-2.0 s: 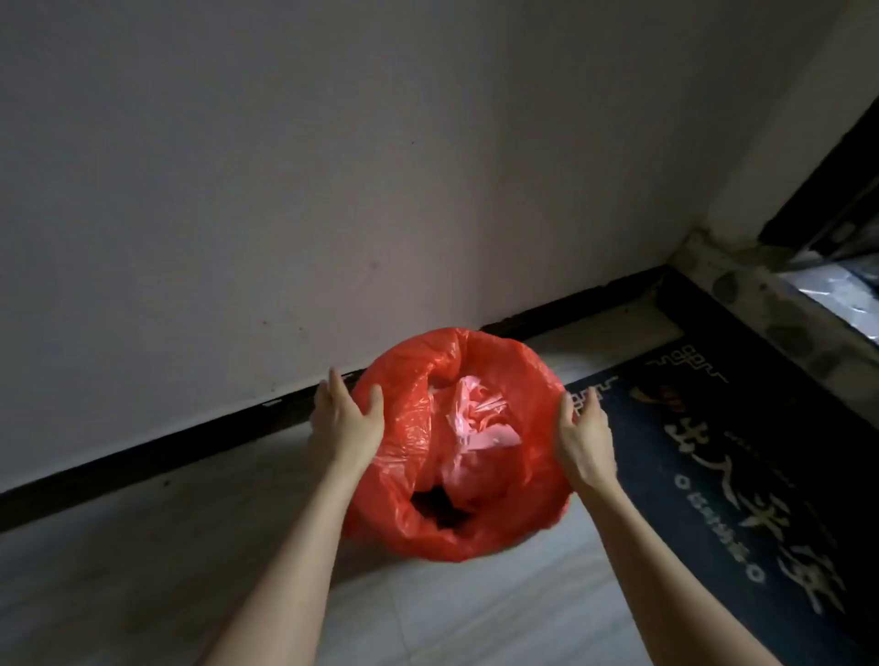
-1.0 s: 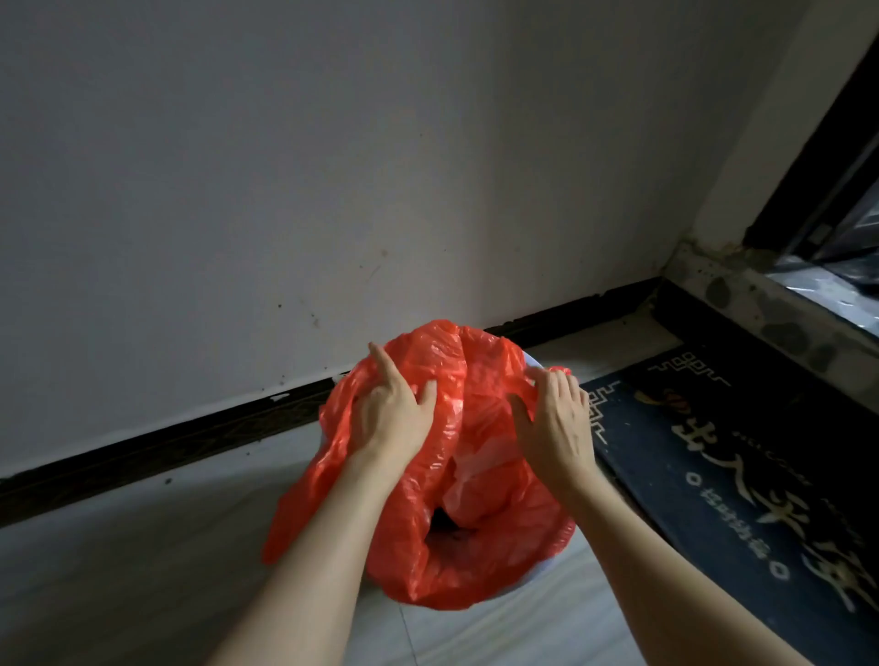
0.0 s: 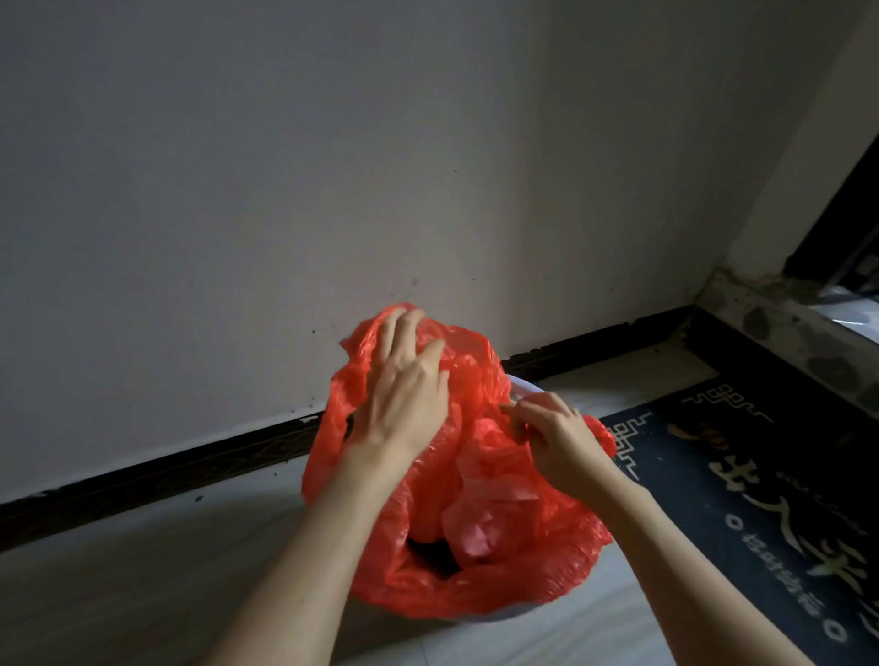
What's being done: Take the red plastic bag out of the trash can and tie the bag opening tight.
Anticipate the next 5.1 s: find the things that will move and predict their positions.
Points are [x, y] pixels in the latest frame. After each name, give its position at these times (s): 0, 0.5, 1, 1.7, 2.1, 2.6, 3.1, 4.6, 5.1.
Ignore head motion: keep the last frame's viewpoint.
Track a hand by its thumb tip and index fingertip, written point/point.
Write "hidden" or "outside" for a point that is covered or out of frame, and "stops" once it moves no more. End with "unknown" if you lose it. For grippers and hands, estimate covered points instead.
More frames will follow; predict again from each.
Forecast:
red plastic trash bag: [456, 474] [453, 521] [484, 526] [489, 476] [465, 499] [447, 507] [486, 474] [332, 515] [338, 520]
left hand: [443, 361]/[440, 334] [443, 445]/[415, 415] [423, 553]/[443, 468] [486, 483]/[487, 423] [467, 518]/[481, 533] [395, 440]/[359, 410] [388, 414]/[387, 383] [251, 508]/[245, 479] [284, 493]/[281, 474]
right hand: [537, 433]/[516, 443] [528, 491]/[520, 417] [577, 548]/[546, 481] [560, 444]/[550, 451] [485, 477]/[496, 397] [440, 492]/[464, 456] [508, 447]/[485, 433] [356, 517]/[357, 521] [325, 550]/[325, 485]

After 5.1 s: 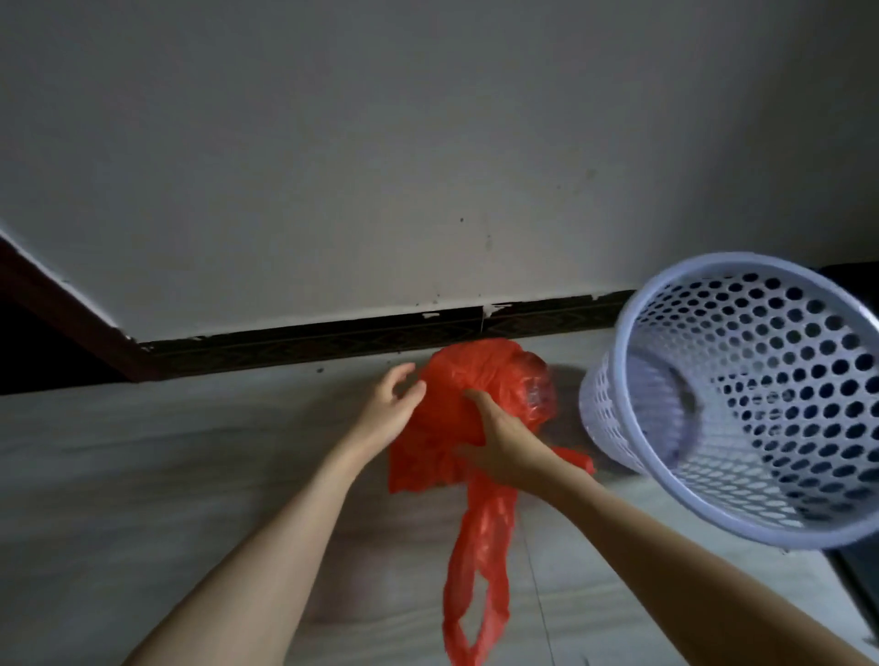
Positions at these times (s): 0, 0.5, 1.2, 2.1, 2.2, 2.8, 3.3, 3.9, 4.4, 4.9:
red plastic trash bag: [474, 419] [456, 423] [450, 400] [442, 439] [438, 438] [438, 434] [454, 429] [452, 432] [444, 434] [434, 457]
left hand: [423, 382]/[416, 363] [469, 469]/[438, 415] [368, 252]/[382, 256] [415, 419]/[422, 400] [418, 369]/[427, 398] [312, 303]/[334, 305] [467, 442]/[438, 383] [432, 379]/[413, 355] [398, 433]/[389, 406] [427, 323]/[439, 361]
right hand: [461, 444]/[461, 382] [465, 411]/[456, 339] [506, 285]/[507, 253] [464, 328]/[460, 331] [506, 315]/[489, 334] [520, 430]/[524, 323] [514, 345]/[501, 344] [514, 346]/[510, 344] [494, 364]/[485, 367] [477, 381]/[477, 376]

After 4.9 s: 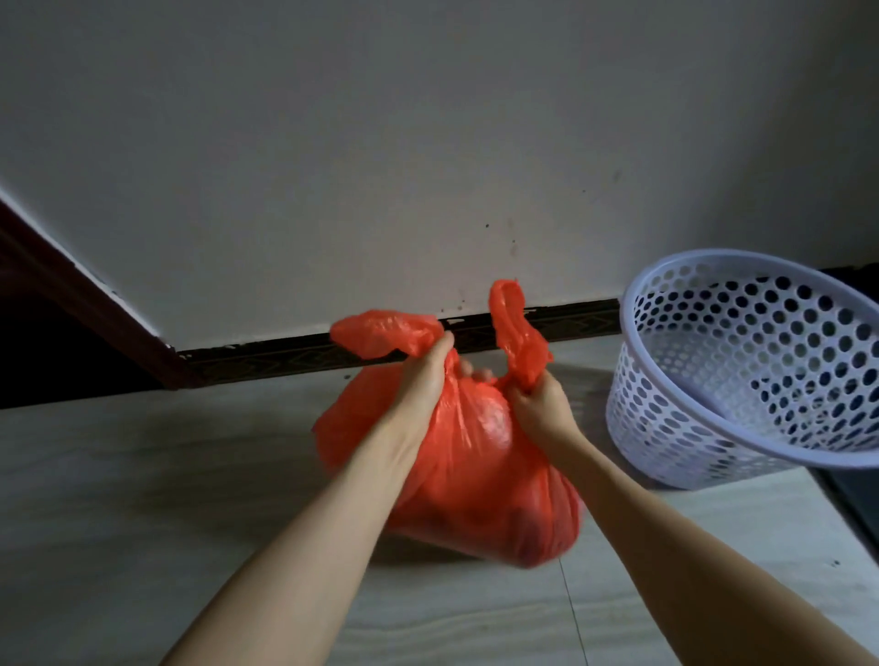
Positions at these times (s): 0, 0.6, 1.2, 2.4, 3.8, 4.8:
red plastic trash bag: [467, 460] [479, 472] [481, 480] [496, 475] [493, 487] [505, 469]
left hand: [458, 327]/[470, 364] [462, 376]/[476, 378] [460, 385]/[459, 386] [508, 413]/[514, 390] [500, 418]/[480, 396] [471, 369]/[480, 367]
right hand: [508, 384]/[507, 379] [521, 387]/[525, 394] [509, 414]/[496, 403] [532, 403]/[534, 388] [521, 422]/[509, 419] [507, 389]/[493, 387]

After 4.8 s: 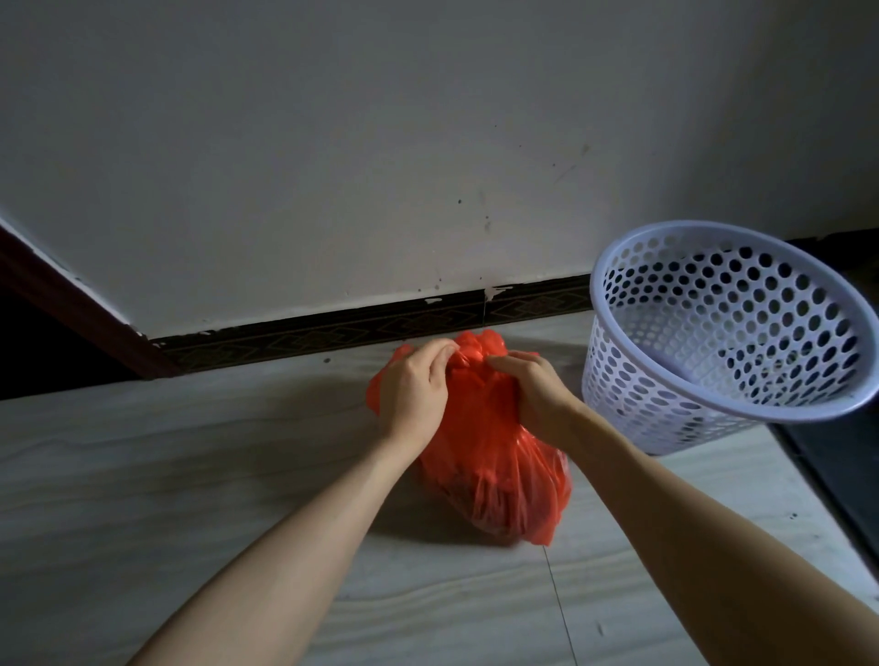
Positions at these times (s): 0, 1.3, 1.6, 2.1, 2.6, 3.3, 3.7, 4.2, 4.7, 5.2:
red plastic trash bag: [481, 439] [480, 433] [476, 431] [462, 444] [448, 463] [453, 455] [457, 442] [455, 433] [441, 475] [439, 447]
left hand: [445, 344]/[454, 341] [422, 343]/[428, 339] [394, 367]/[382, 398] [293, 400]/[300, 427] [376, 320]/[413, 349] [383, 384]/[398, 418] [421, 430]/[415, 368] [417, 341]/[438, 362] [409, 393]/[408, 405] [445, 375]/[438, 372]
right hand: [481, 362]/[468, 361] [480, 362]/[495, 341] [521, 358]/[509, 355] [551, 378]/[537, 362] [420, 434]/[425, 378] [509, 389]/[522, 355] [504, 392]/[510, 369] [513, 381]/[498, 391] [494, 412]/[487, 413] [482, 400]/[479, 395]

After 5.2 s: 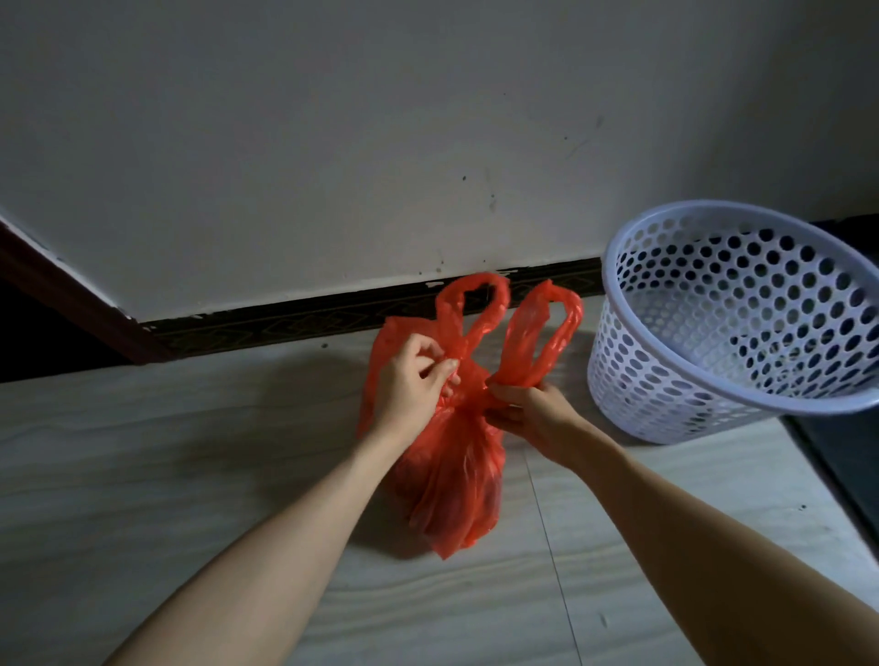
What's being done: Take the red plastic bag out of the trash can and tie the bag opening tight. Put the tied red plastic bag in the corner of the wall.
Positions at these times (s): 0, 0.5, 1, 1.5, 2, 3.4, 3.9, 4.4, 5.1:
red plastic trash bag: [442, 437] [447, 451] [442, 461] [444, 397] [465, 378] [466, 399] [458, 427] [474, 441] [365, 395]
left hand: [448, 362]/[441, 359] [484, 397]/[453, 379] [419, 380]/[434, 406] [419, 354]/[437, 352] [433, 369]/[432, 351] [428, 335]/[432, 326] [434, 356]/[439, 346] [407, 358]/[406, 381] [177, 310]/[198, 361]
right hand: [487, 388]/[484, 383] [487, 357]/[482, 355] [507, 384]/[484, 373] [499, 404]/[479, 402] [523, 420]/[510, 430] [454, 413]/[457, 408] [452, 375]/[453, 367] [458, 408]/[465, 403] [342, 369]/[356, 379]

